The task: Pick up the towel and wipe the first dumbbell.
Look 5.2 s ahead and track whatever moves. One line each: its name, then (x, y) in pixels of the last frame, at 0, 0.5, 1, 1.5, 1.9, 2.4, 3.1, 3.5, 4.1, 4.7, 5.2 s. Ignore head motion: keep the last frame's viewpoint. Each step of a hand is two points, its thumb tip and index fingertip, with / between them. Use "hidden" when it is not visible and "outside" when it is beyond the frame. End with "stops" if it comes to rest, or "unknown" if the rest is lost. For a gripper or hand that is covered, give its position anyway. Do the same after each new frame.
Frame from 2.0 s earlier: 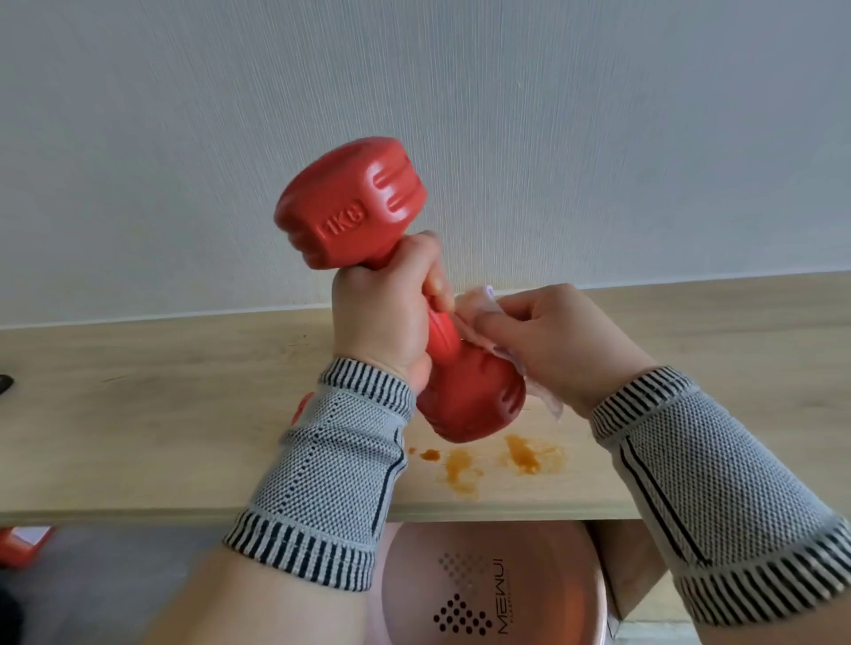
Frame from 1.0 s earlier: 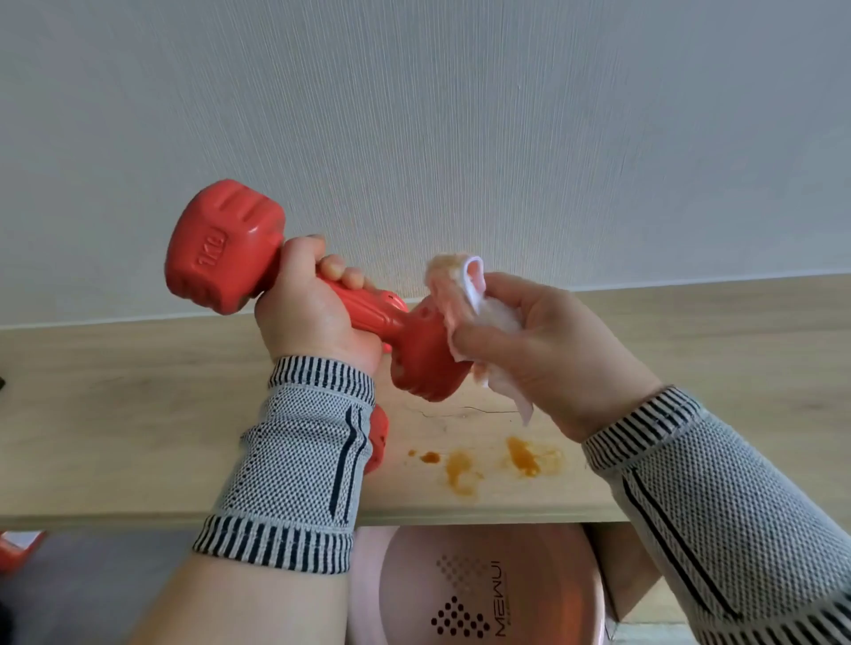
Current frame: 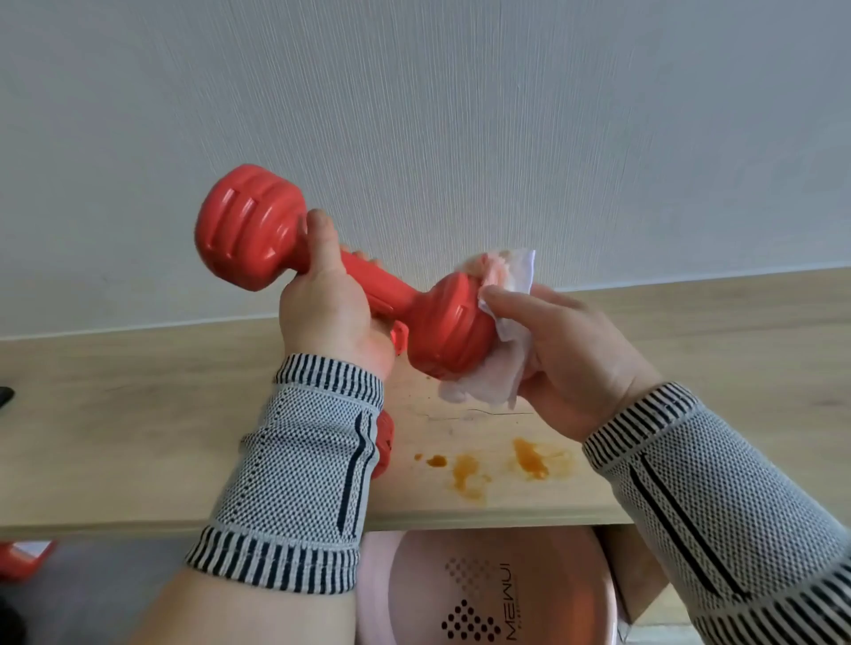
red 1 kg dumbbell: (359, 281) (364, 312) (361, 307) (363, 305) (352, 301) (363, 298) (366, 305) (354, 307) (351, 316) (354, 321) (338, 327)
small white and pink towel: (503, 326) (467, 292) (486, 313) (490, 320) (480, 318) (488, 323) (501, 330) (489, 321) (484, 334) (488, 340) (477, 329)
left hand: (315, 205)/(350, 242) (346, 265)/(354, 279) (338, 256)/(356, 269) (341, 258)/(352, 269) (324, 257)/(338, 264) (336, 245)/(348, 256) (344, 253)/(356, 266) (332, 257)/(344, 268) (339, 247)/(339, 279) (346, 255)/(342, 283) (320, 266)/(316, 289)
right hand: (477, 296)/(462, 302) (456, 299)/(464, 333) (452, 312)/(454, 306) (458, 332)/(451, 309) (465, 339)/(441, 307) (456, 341)/(448, 313) (468, 330)/(452, 306) (455, 327)/(443, 297) (452, 354)/(430, 322) (454, 355)/(431, 326) (449, 360)/(430, 310)

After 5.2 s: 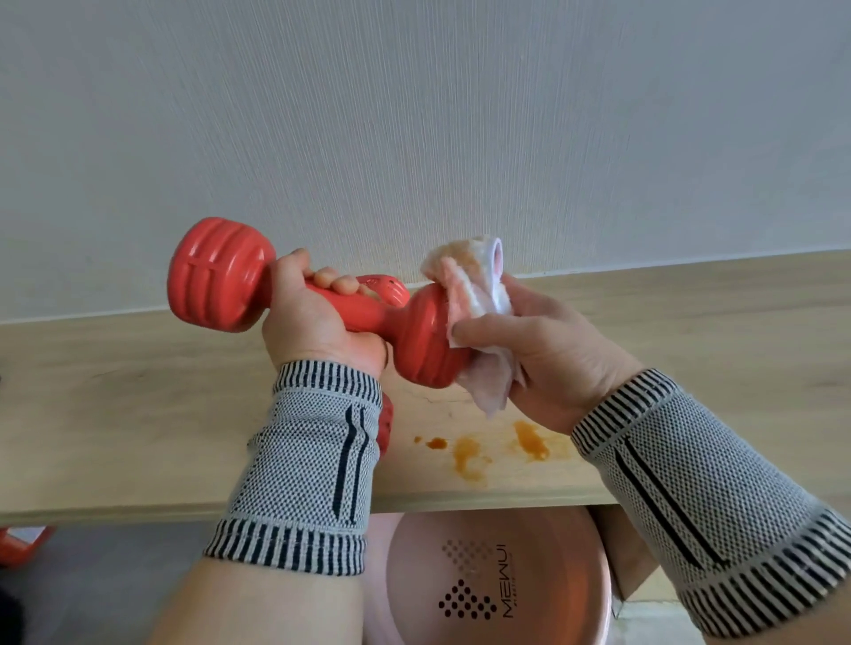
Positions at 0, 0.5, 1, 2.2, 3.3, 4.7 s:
red 1 kg dumbbell: (335, 307) (340, 307) (346, 306) (342, 282) (349, 293) (334, 302)
small white and pink towel: (479, 309) (481, 313) (495, 333) (487, 310) (498, 326) (485, 321)
left hand: (316, 243)/(312, 267) (321, 244)/(318, 268) (329, 241)/(323, 268) (301, 214)/(327, 243) (341, 224)/(338, 252) (322, 242)/(317, 267)
right hand: (451, 340)/(430, 289) (456, 314)/(439, 297) (456, 320)/(433, 310) (446, 316)/(442, 288) (463, 287)/(440, 316) (439, 327)/(435, 318)

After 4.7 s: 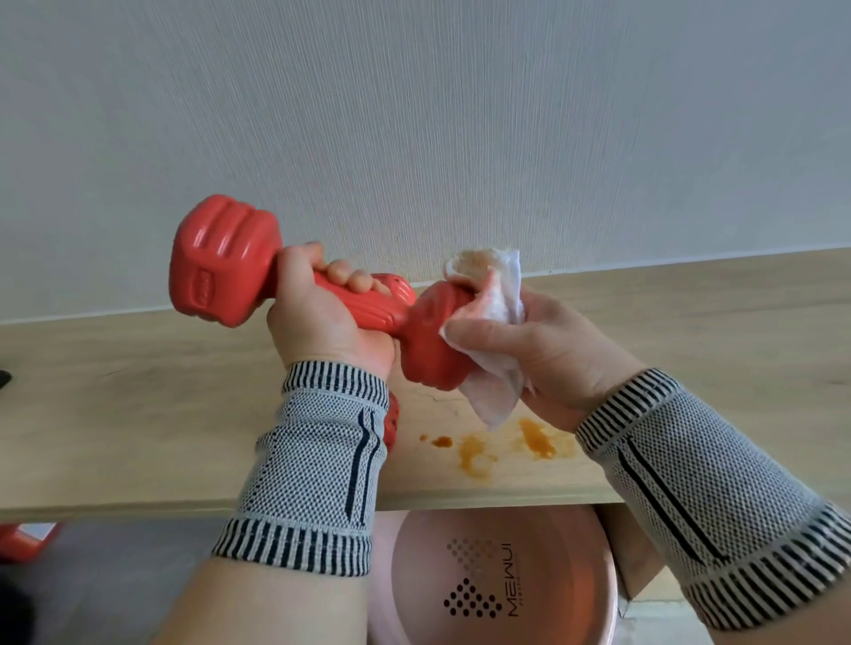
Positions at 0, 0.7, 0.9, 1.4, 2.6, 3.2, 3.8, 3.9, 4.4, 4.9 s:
red 1 kg dumbbell: (340, 301) (346, 305) (344, 307) (352, 305) (355, 285) (354, 286) (355, 297) (351, 295) (346, 297) (342, 298)
small white and pink towel: (491, 319) (492, 327) (487, 328) (502, 334) (503, 351) (492, 322) (488, 313) (496, 320) (501, 321) (494, 322)
left hand: (328, 240)/(323, 266) (329, 251)/(324, 273) (327, 250)/(323, 271) (336, 245)/(330, 273) (334, 215)/(344, 247) (326, 216)/(347, 247) (318, 233)/(336, 260) (322, 230)/(339, 257) (333, 237)/(332, 263) (330, 238)/(327, 264)
right hand: (445, 325)/(440, 316) (461, 319)/(437, 312) (458, 328)/(440, 319) (466, 311)/(457, 321) (477, 310)/(448, 330) (462, 305)/(449, 319) (456, 341)/(447, 306) (466, 306)/(458, 321) (470, 287)/(452, 322) (466, 296)/(451, 326)

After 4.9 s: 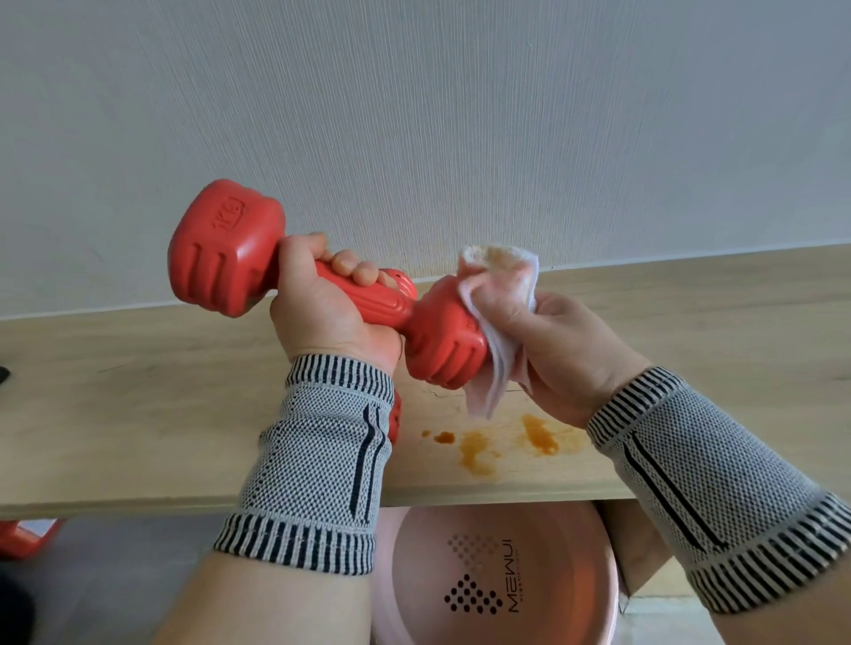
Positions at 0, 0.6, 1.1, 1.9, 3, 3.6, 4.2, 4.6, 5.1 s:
red 1 kg dumbbell: (344, 293) (343, 284) (336, 279) (371, 267) (353, 297) (360, 306) (392, 288) (423, 298) (402, 292)
small white and pink towel: (497, 317) (490, 319) (486, 306) (505, 362) (513, 267) (533, 271) (510, 272) (495, 346) (488, 312)
left hand: (332, 231)/(328, 258) (322, 222)/(330, 248) (323, 214)/(320, 245) (377, 207)/(371, 228) (337, 254)/(322, 285) (348, 263)/(335, 291) (392, 208)/(378, 240) (457, 229)/(438, 264) (420, 220)/(403, 256)
right hand: (469, 290)/(454, 321) (449, 339)/(435, 325) (442, 293)/(430, 317) (480, 266)/(445, 319) (470, 256)/(464, 312) (498, 258)/(473, 288) (472, 269)/(461, 297) (471, 312)/(493, 351) (459, 288)/(453, 334)

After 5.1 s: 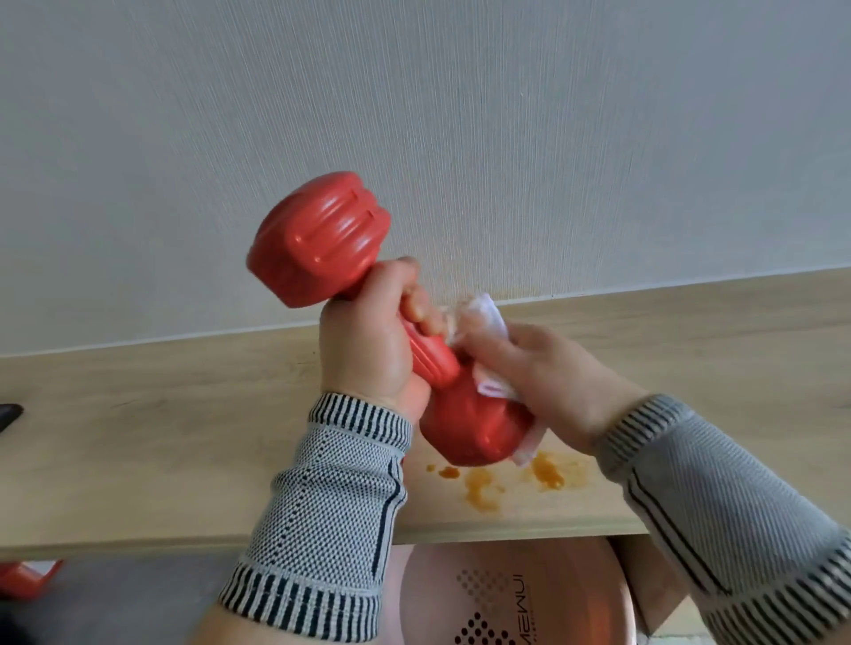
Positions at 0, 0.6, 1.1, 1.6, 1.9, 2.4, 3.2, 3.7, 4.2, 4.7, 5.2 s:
red 1 kg dumbbell: (404, 332) (410, 336) (506, 278) (607, 252) (570, 263) (592, 275) (611, 302) (585, 254) (576, 283) (542, 332) (533, 350)
small white and pink towel: (488, 348) (462, 383) (501, 371) (570, 318) (552, 305) (567, 276) (617, 296) (545, 277) (580, 272) (550, 276) (601, 198)
left hand: (420, 262)/(404, 300) (434, 277)/(427, 313) (531, 275)/(522, 269) (589, 347)/(542, 317) (550, 320)/(516, 307) (565, 386)/(505, 287) (575, 402)/(521, 300) (512, 276)/(546, 307) (523, 337)/(536, 349) (568, 354)/(563, 327) (558, 368)/(548, 342)
right hand: (459, 325)/(455, 370) (439, 390)/(468, 382) (462, 343)/(502, 363) (556, 255)/(555, 297) (547, 298)/(529, 298) (547, 260)/(528, 283) (617, 234)/(600, 255) (510, 263)/(495, 278) (567, 230)/(551, 247) (534, 258)/(539, 302) (552, 194)/(571, 179)

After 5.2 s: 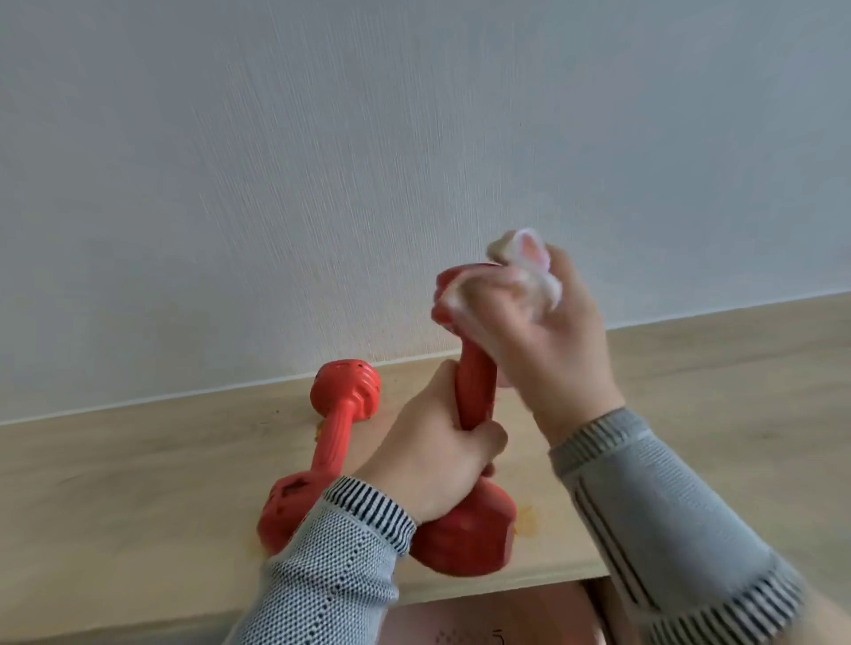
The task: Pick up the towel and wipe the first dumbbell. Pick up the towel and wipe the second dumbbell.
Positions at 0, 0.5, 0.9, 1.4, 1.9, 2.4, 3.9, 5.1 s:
red 1 kg dumbbell: (475, 406) (447, 366) (440, 392) (432, 321) (417, 273) (434, 275) (658, 379) (745, 372)
small white and pink towel: (516, 274) (560, 287) (518, 331) (488, 324) (544, 388) (600, 273) (802, 335) (522, 369)
left hand: (498, 421)/(488, 397) (446, 369)/(460, 353) (442, 382)/(461, 379) (447, 283)/(430, 300) (397, 225)/(391, 245) (409, 249)/(439, 253) (652, 365)/(645, 376) (465, 317)/(470, 320)
right hand: (472, 274)/(492, 256) (518, 282)/(509, 311) (487, 355)/(484, 350) (459, 368)/(461, 350) (518, 279)/(466, 319) (504, 295)/(517, 254) (778, 305)/(763, 326) (570, 282)/(516, 305)

